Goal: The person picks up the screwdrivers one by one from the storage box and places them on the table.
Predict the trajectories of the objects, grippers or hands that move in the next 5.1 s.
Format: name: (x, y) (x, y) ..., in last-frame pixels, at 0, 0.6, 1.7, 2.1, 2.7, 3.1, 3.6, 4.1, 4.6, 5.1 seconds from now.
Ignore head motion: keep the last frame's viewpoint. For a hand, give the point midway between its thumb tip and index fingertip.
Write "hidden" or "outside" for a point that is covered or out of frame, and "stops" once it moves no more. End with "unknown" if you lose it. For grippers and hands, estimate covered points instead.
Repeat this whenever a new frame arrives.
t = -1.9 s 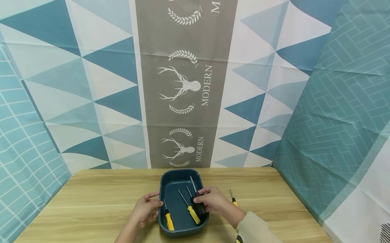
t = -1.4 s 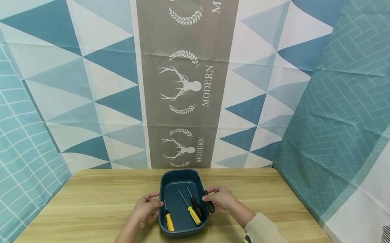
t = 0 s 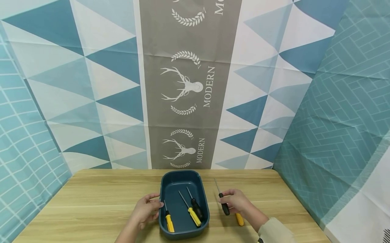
black-handled screwdriver: (222, 198) (226, 199) (236, 200) (238, 201) (244, 202) (245, 205) stops
right hand: (217, 200) (221, 202) (231, 203) (234, 203) (238, 206) (240, 208) (240, 209) (240, 210) (240, 211) (241, 213)

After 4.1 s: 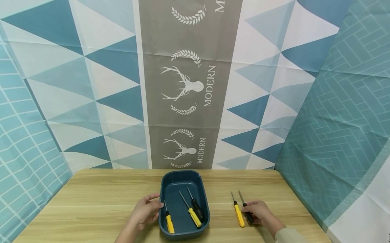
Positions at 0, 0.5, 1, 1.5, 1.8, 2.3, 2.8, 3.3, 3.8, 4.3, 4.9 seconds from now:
right hand: (240, 211) (241, 212) (241, 214) (242, 215) (243, 215) (246, 216) (248, 212) (246, 206) (242, 203) (238, 201) (235, 199)

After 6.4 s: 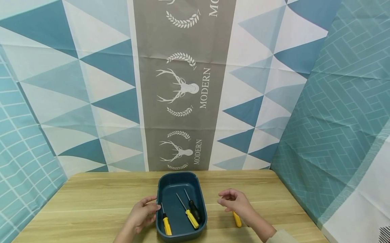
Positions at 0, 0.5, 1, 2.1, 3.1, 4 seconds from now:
right hand: (215, 199) (209, 200) (202, 202) (185, 207) (171, 215) (165, 217)

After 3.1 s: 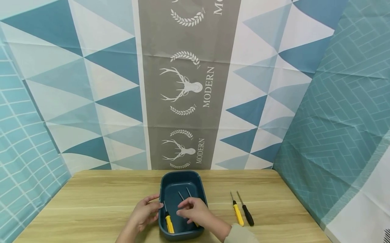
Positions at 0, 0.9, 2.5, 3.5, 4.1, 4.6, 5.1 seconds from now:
yellow screwdriver with black collar: (168, 217) (168, 217) (168, 218) (168, 217) (171, 215) (173, 215) (175, 213)
right hand: (174, 213) (168, 215) (162, 221) (164, 224) (166, 219) (168, 219) (169, 216)

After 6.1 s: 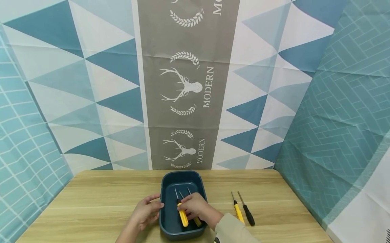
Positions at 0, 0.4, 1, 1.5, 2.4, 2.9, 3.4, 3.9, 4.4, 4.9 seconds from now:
yellow screwdriver with black collar: (180, 208) (181, 207) (188, 204) (193, 199) (205, 198) (211, 197) (218, 197) (224, 198) (229, 197) (235, 197)
right hand: (175, 210) (176, 209) (182, 205) (188, 200) (200, 198) (206, 197) (214, 197) (220, 198) (225, 197) (231, 198)

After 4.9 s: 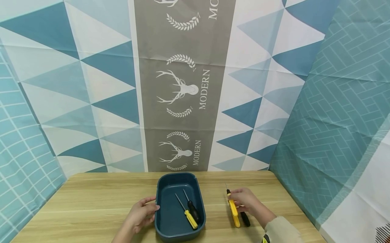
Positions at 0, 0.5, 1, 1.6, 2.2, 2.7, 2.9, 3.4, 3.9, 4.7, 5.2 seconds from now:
yellow screwdriver with black collar: (230, 198) (239, 200) (245, 201) (252, 203) (253, 206) (251, 207) (250, 207) (249, 208) stops
right hand: (227, 199) (236, 200) (243, 201) (248, 204) (250, 207) (248, 208) (247, 209) (246, 210) (246, 211) (249, 205) (233, 194)

